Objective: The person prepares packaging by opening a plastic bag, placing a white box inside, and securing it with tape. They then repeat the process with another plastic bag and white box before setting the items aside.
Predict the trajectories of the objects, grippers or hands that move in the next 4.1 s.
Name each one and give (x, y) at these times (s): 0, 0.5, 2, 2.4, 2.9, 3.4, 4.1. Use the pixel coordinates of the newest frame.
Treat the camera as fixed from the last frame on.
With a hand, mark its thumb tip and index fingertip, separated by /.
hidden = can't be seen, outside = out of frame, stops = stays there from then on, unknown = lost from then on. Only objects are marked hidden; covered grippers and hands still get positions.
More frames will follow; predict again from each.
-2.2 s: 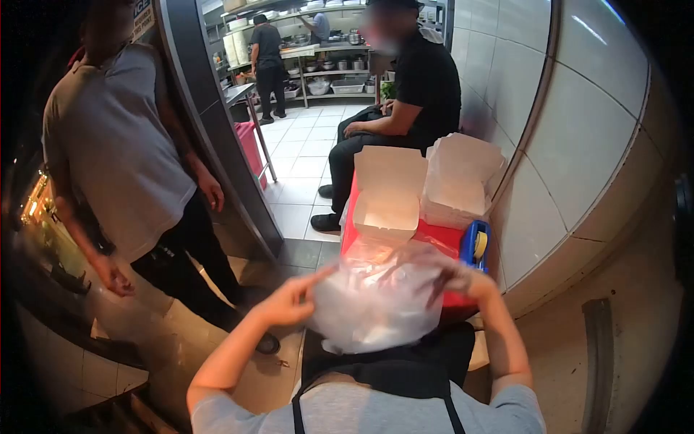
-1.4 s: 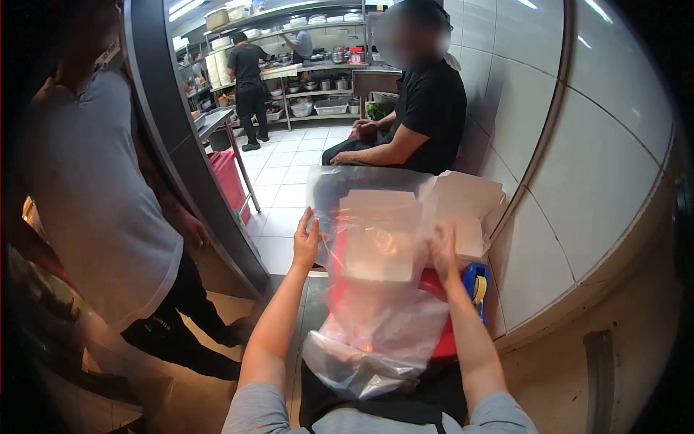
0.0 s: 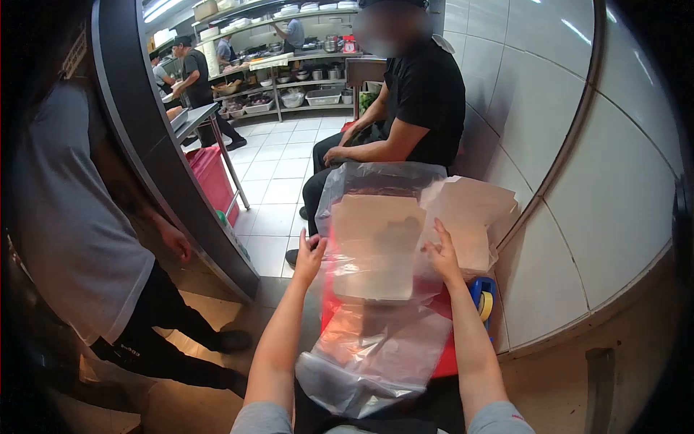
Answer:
clear plastic liner sheet: (377, 233) (371, 244) (374, 264) (370, 260) (373, 267) stops
left hand: (324, 244)/(308, 228) (325, 300)/(327, 303) (368, 280)/(367, 261) (350, 277)/(355, 258) (361, 277)/(363, 266) (337, 276)/(328, 274) (357, 282)/(359, 273)
right hand: (428, 243)/(435, 220) (420, 304)/(432, 285) (391, 274)/(386, 267) (376, 272)/(372, 265) (380, 270)/(379, 262) (373, 296)/(374, 288) (371, 296)/(374, 295)

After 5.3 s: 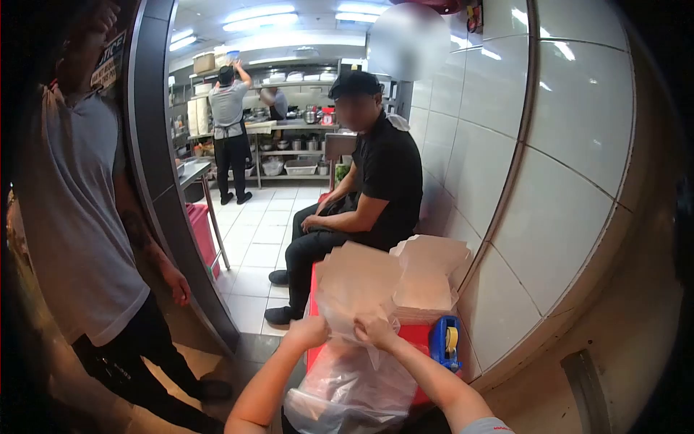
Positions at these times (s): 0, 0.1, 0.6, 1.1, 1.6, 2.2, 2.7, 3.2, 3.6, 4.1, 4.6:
white paper takeout box: (358, 291) (357, 296) (358, 284) (386, 270) (408, 392) (427, 273) stops
clear plastic liner sheet: (352, 309) (357, 315) (354, 303) (376, 297) (450, 355) (420, 290) stops
left hand: (335, 328)/(334, 316) (345, 319)/(343, 305) (388, 249)/(401, 230) (336, 331)/(346, 336) (361, 322)/(391, 317) (295, 348)/(314, 337) (323, 374)/(329, 361) outside outside outside/(333, 417) outside/(315, 425)
right hand: (357, 328)/(356, 323) (356, 332)/(355, 327) (359, 323)/(357, 320) (357, 330)/(359, 329) (408, 333)/(407, 324) (412, 305)/(408, 294) (403, 304)/(409, 291) (416, 428)/(419, 422) outside outside (371, 417)/(371, 413)

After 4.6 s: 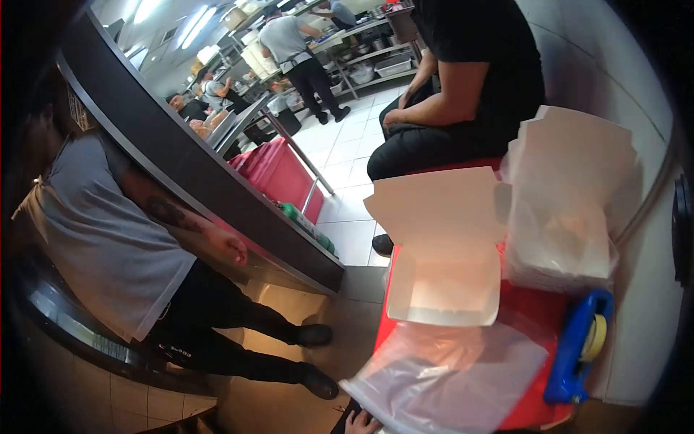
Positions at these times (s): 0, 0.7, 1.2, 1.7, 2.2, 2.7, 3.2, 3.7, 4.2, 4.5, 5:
stack of translucent plastic sheets: (445, 380) (450, 378) (440, 385) (434, 399) (416, 390) (415, 379) (420, 395) (413, 406) stops
crumpled clear bag with blue print: hidden hidden hidden (411, 433) (415, 405) (516, 364) (544, 311) (539, 305) stops
gray cloth: hidden hidden hidden outside outside outside outside (521, 418) (522, 428) stops
left hand: (378, 428)/(378, 412) (379, 433)/(378, 418) (373, 421)/(383, 408) (374, 419)/(378, 413) (346, 399)/(359, 394) (347, 401)/(349, 397) outside (505, 433)/(516, 418) outside/(504, 430) outside outside
right hand: (466, 391)/(470, 384) (471, 388)/(474, 380) (466, 407)/(465, 396) outside outside/(515, 413) (530, 423)/(540, 411) (512, 405)/(517, 370) outside/(523, 431) outside (579, 389)/(582, 377) (585, 394)/(585, 393)

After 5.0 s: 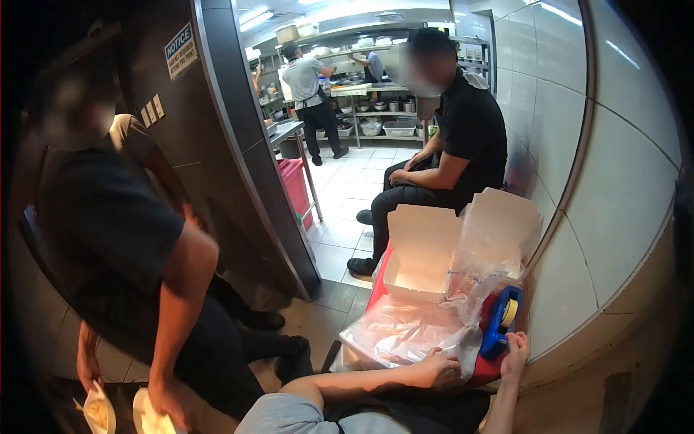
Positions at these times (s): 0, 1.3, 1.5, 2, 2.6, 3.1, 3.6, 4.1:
strip of clear tape: (506, 335) (500, 364) (465, 369) (436, 360) (431, 333) (398, 311) (410, 305) (411, 310)
left hand: (449, 379)/(457, 376) (446, 385)/(455, 377) (462, 375)/(470, 365) (439, 362)/(439, 359) (408, 323)/(420, 320) (377, 297)/(389, 296) (399, 311)/(401, 299) (404, 314)/(401, 300)
right hand: (510, 335)/(510, 335) (497, 370)/(499, 370) (461, 379)/(463, 370) (434, 372)/(435, 360) (431, 345)/(430, 334) (410, 317)/(405, 310) (412, 311)/(416, 305) (412, 317)/(409, 316)

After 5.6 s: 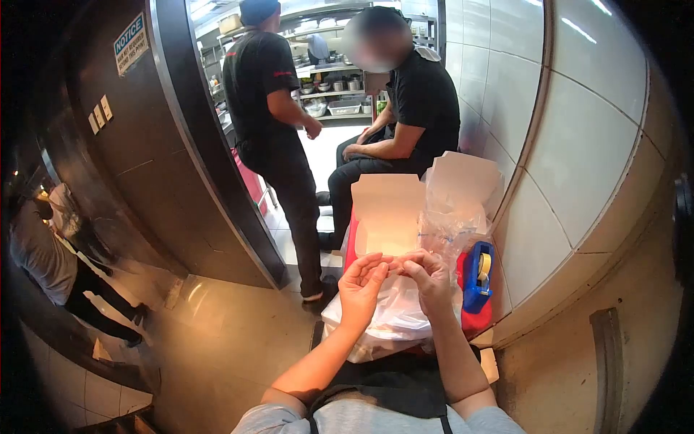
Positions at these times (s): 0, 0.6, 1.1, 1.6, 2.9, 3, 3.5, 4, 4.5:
strip of clear tape: (395, 266) (389, 265) (384, 266) (385, 270) (391, 290) (407, 300) (507, 295) stops
left hand: (382, 267)/(380, 254) (376, 263)/(368, 252) (367, 256)/(364, 251) (361, 263)/(360, 257) (386, 287)/(373, 253) (402, 296)/(388, 261) (432, 312)/(415, 284) (421, 326)/(411, 299) (421, 329)/(413, 303)
right hand: (406, 264)/(401, 258) (398, 277)/(397, 269) (404, 271)/(400, 272) (401, 284)/(402, 280) (398, 295)/(424, 253) (415, 302)/(436, 272) (485, 302)/(500, 297) (487, 295)/(500, 293) (487, 300)/(502, 303)

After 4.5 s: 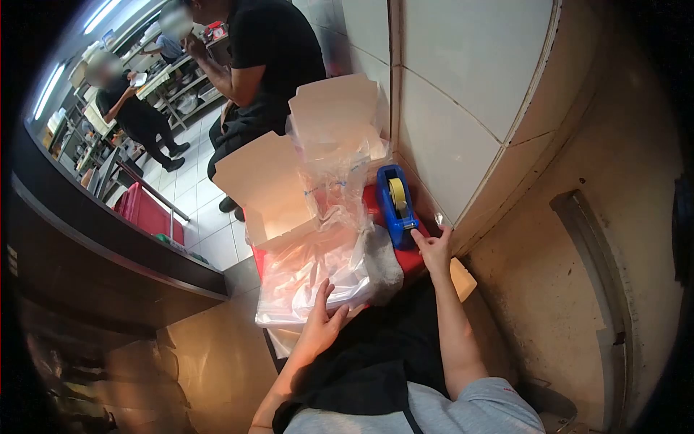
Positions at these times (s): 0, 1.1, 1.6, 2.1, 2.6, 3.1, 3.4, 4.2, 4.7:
strip of clear tape: (441, 220) (303, 303) (293, 283) (292, 278) (288, 284) (285, 269) hidden hidden hidden
left hand: (346, 307)/(326, 280) (272, 326)/(303, 309) (266, 304)/(280, 276) (288, 298)/(274, 272) (289, 294)/(291, 282) (284, 277)/(282, 269) (252, 289)/(246, 279) (323, 297)/(323, 283) (377, 278)/(376, 274)
right hand: (416, 232)/(437, 226) (324, 292)/(315, 277) (308, 283)/(299, 279) (302, 288)/(301, 283) (295, 284)/(298, 284) (291, 270)/(290, 270) (273, 213)/(274, 213) (337, 240)/(332, 235) (388, 274)/(391, 272)

